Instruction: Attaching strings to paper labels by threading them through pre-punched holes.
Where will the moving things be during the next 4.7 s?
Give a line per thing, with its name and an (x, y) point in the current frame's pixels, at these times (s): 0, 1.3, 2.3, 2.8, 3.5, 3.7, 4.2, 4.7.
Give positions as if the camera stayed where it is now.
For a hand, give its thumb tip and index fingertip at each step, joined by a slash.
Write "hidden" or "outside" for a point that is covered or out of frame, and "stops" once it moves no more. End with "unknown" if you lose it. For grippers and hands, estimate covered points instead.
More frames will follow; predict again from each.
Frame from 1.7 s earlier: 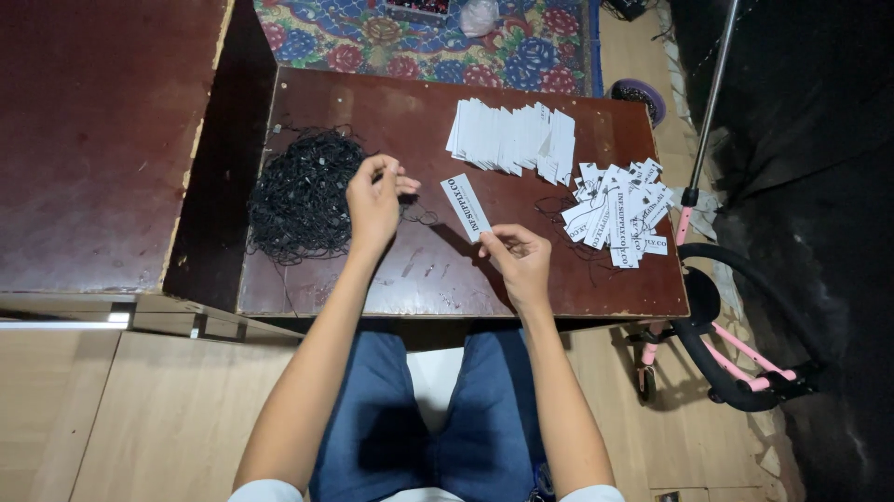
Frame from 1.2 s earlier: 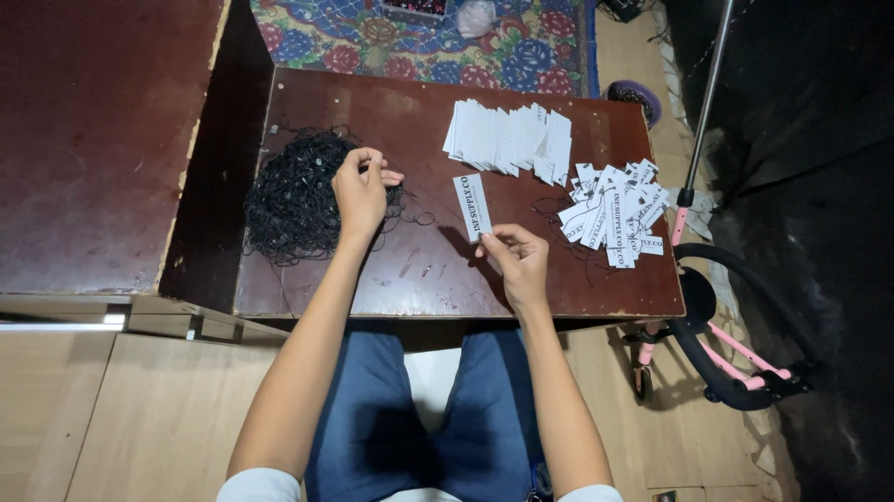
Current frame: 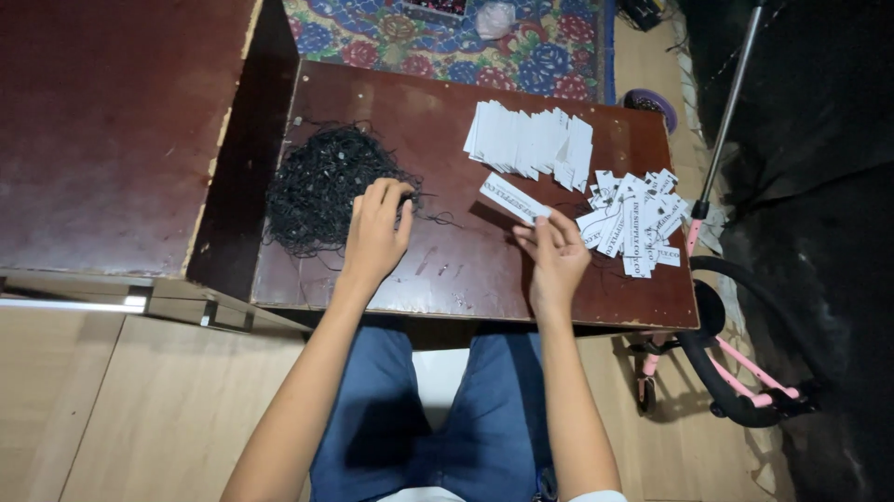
white printed paper label: (515, 201) hidden (631, 232) stops
thin black string: hidden hidden (419, 196) (451, 185) (485, 184) (500, 183) (519, 183) (496, 206)
left hand: (408, 205)/(413, 195) (408, 207)/(409, 191) (412, 203)/(411, 197) (409, 203)/(409, 201) (434, 227)/(420, 218) (431, 221)/(424, 217) (436, 221)/(422, 225) (424, 212)/(429, 200)
right hand: (540, 220)/(546, 210) (576, 194)/(575, 187) (426, 194)/(427, 192) (503, 166)/(498, 168) (524, 168)/(520, 169) (531, 166)/(528, 166) (543, 166)/(539, 168) (513, 190)/(507, 189)

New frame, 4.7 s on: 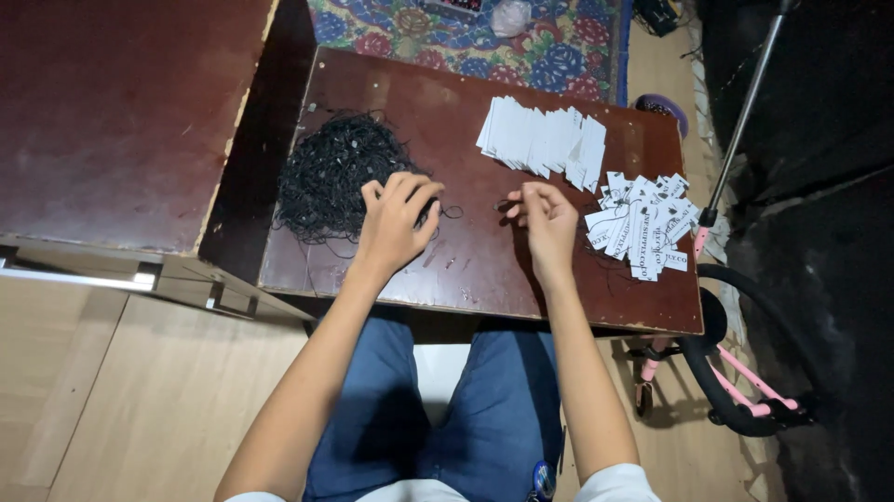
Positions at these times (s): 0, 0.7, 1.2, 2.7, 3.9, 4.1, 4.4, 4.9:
white printed paper label: hidden hidden hidden hidden (498, 162) (492, 159) (479, 192) (471, 206)
thin black string: (508, 202) (506, 206) (514, 202) (534, 197) (526, 200) (522, 201) stops
left hand: (436, 204)/(442, 193) (507, 214)/(513, 203) (512, 209)/(521, 203) (534, 173)/(533, 173) (515, 170)/(525, 165) (494, 144)/(515, 133) (508, 162)/(514, 136) (476, 167)/(482, 171)
right hand: (526, 187)/(521, 185) (511, 205)/(518, 196) (517, 204)/(519, 194) (540, 201)/(543, 188) (536, 198)/(540, 192) (534, 198)/(538, 191) (533, 198)/(535, 191) (524, 201)/(528, 193)

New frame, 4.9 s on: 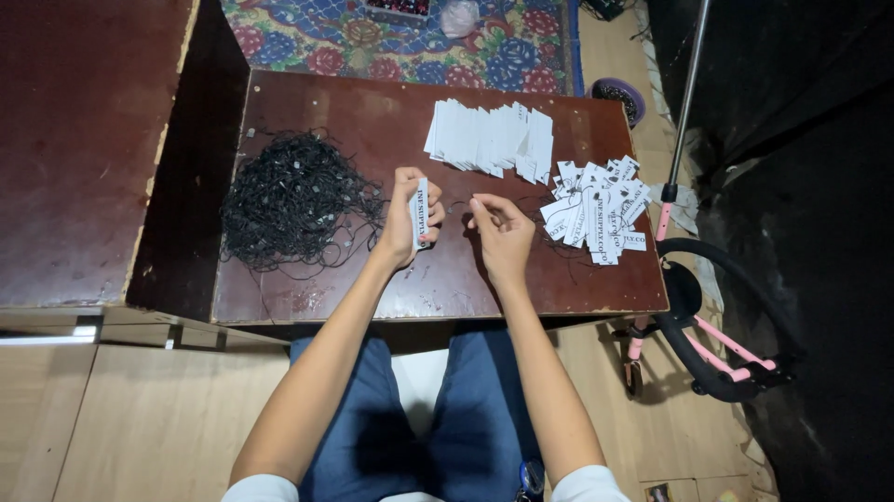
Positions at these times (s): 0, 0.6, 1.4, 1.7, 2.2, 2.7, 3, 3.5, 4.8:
white printed paper label: (420, 213) (448, 218) (450, 236) (445, 230) (438, 226) (433, 210) (437, 209) (446, 196) (516, 207)
thin black string: (464, 202) (470, 202) (465, 205) (463, 205) (455, 201) (429, 192) (420, 189) (422, 188) (548, 202)
left hand: (419, 174)/(427, 177) (460, 202)/(451, 176) (466, 204)/(469, 193) (459, 203)/(461, 196) (438, 184)/(443, 182) (394, 163)/(398, 160) (359, 153)/(362, 149) (349, 150)/(352, 149) (393, 217)/(394, 219)
right hand: (473, 202)/(476, 194) (471, 199)/(473, 192) (467, 205)/(470, 197) (463, 208)/(472, 187) (464, 207)/(467, 201) (465, 211)/(469, 207) (469, 211)/(474, 207) (482, 207)/(482, 203) (556, 200)/(556, 192)

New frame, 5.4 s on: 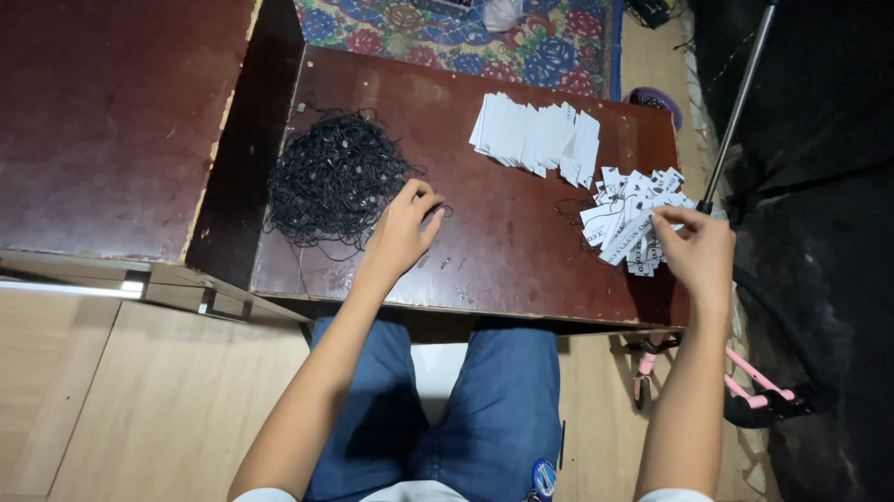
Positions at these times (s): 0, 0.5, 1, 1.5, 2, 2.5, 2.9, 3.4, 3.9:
thin black string: hidden hidden hidden (420, 185) (432, 192) (448, 209) (473, 225) (478, 230) (478, 231)
left hand: (439, 213)/(441, 204) (395, 190)/(412, 170) (402, 192)/(410, 179) (403, 200)/(413, 172) (426, 196)/(433, 186) (446, 210)/(447, 211) (465, 196)/(468, 196) (524, 175)/(531, 175) (527, 172)/(528, 172)
right hand: (660, 221)/(660, 212) (646, 208)/(646, 197) (520, 180)/(518, 177) (425, 184)/(427, 181) (434, 195)/(437, 190) (458, 217)/(453, 207) (489, 228)/(487, 222) stops

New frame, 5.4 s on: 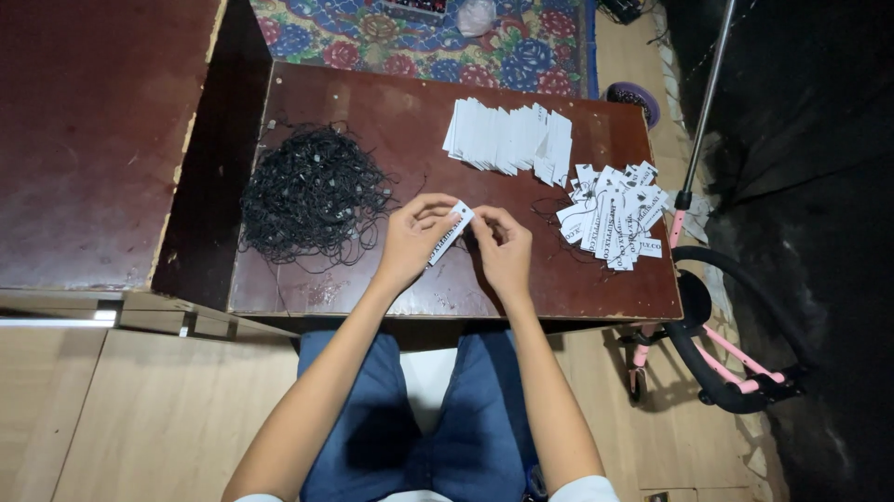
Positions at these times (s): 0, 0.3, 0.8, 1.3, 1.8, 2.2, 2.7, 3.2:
white printed paper label: (450, 233) (452, 235) (452, 243) (451, 241) (446, 237) (447, 237) (500, 217) (626, 192)
thin black string: (474, 215) (476, 216) (470, 218) (468, 219) (439, 213) (421, 201) (536, 208) (638, 192)
left hand: (460, 213)/(455, 194) (466, 217)/(464, 198) (469, 220)/(471, 213) (463, 217)/(466, 209) (417, 166)/(422, 162) (379, 136)/(385, 134) (409, 176)/(414, 173) (421, 193)/(417, 186)
right hand: (472, 216)/(469, 212) (476, 218)/(471, 214) (471, 221)/(470, 215) (471, 223)/(472, 216) (478, 226)/(479, 222) (477, 227)/(480, 222) (532, 215)/(532, 214) (657, 169)/(653, 165)

